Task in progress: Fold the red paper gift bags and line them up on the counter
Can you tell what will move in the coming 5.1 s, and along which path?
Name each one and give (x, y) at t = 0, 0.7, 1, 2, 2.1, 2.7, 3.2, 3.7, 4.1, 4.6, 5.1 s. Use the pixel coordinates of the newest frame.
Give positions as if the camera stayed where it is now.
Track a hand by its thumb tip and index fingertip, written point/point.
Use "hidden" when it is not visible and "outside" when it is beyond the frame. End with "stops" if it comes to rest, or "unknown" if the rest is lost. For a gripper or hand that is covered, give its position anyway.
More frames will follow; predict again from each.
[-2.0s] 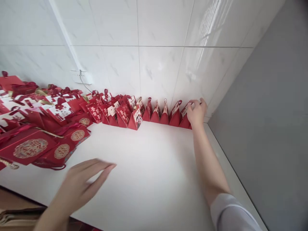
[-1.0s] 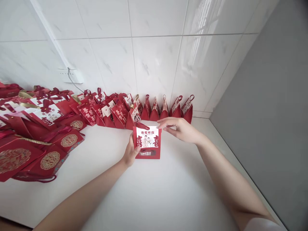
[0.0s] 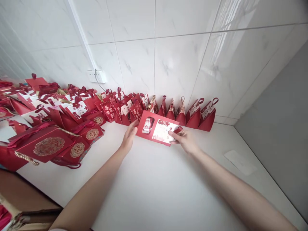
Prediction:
red paper gift bag with white cartoon card and window: (157, 129) (148, 135) (147, 135) (174, 148) (173, 146) (148, 122) (153, 126) (162, 137) (169, 146) (170, 147) (168, 147)
left hand: (135, 128)/(138, 122) (129, 135)/(138, 123) (128, 131)/(138, 121) (164, 161)/(163, 145) (162, 156)/(162, 146) (144, 132)/(152, 133) (155, 143)/(156, 134) unknown
right hand: (169, 134)/(166, 133) (157, 151)/(155, 149) (155, 153)/(154, 152) (177, 130)/(180, 123) (179, 128)/(181, 120) (179, 131)/(171, 133) (172, 135)/(170, 136) (187, 122)/(181, 125) (176, 135)/(166, 125) (189, 140)/(186, 136) (188, 143)/(185, 138)

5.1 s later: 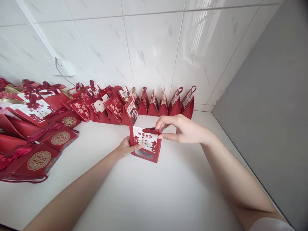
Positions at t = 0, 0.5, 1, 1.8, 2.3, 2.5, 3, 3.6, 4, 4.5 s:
red paper gift bag with white cartoon card and window: (145, 144) (148, 142) (148, 143) (141, 130) (139, 133) (138, 135) (138, 137) (140, 129) stops
left hand: (142, 146)/(144, 139) (146, 146)/(144, 139) (146, 146)/(145, 139) (132, 133)/(136, 127) (128, 132)/(122, 118) (126, 131)/(121, 122) (129, 133)/(130, 128) (131, 134)/(134, 125) stops
right hand: (161, 138)/(158, 133) (152, 127)/(144, 124) (148, 132)/(141, 125) (148, 140)/(145, 127) (147, 143)/(143, 129) (147, 146)/(143, 130) (147, 147)/(143, 131) (150, 133)/(145, 126) stops

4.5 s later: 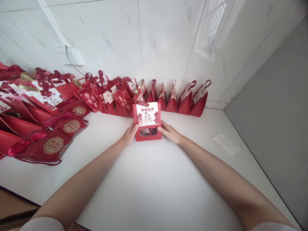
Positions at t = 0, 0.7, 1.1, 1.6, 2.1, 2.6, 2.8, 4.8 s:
right hand: (158, 128)/(154, 120) (158, 128)/(154, 120) (158, 128)/(154, 120) (157, 128)/(154, 120) (158, 128)/(154, 120) (158, 128)/(154, 120) (158, 128)/(154, 120) (157, 134)/(152, 118)

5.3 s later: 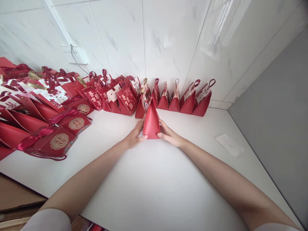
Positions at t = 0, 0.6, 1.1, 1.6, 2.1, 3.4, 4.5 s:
right hand: (158, 134)/(155, 117) (159, 132)/(153, 118) (160, 127)/(163, 134) (158, 127)/(165, 132) (162, 122)/(166, 127) (143, 123)/(141, 106) (157, 127)/(155, 121)

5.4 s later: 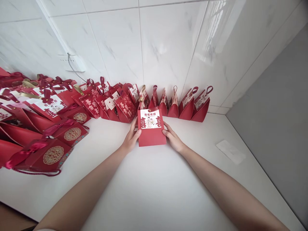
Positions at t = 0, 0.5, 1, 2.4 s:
red paper gift bag with white cartoon card and window: (151, 128) (155, 131) (153, 141) (151, 137)
left hand: (141, 129)/(138, 117) (141, 132)/(143, 121) (146, 143)/(157, 131) (142, 138)/(157, 136)
right hand: (163, 130)/(162, 121) (165, 134)/(167, 123) (161, 137)/(160, 126) (163, 138)/(157, 139)

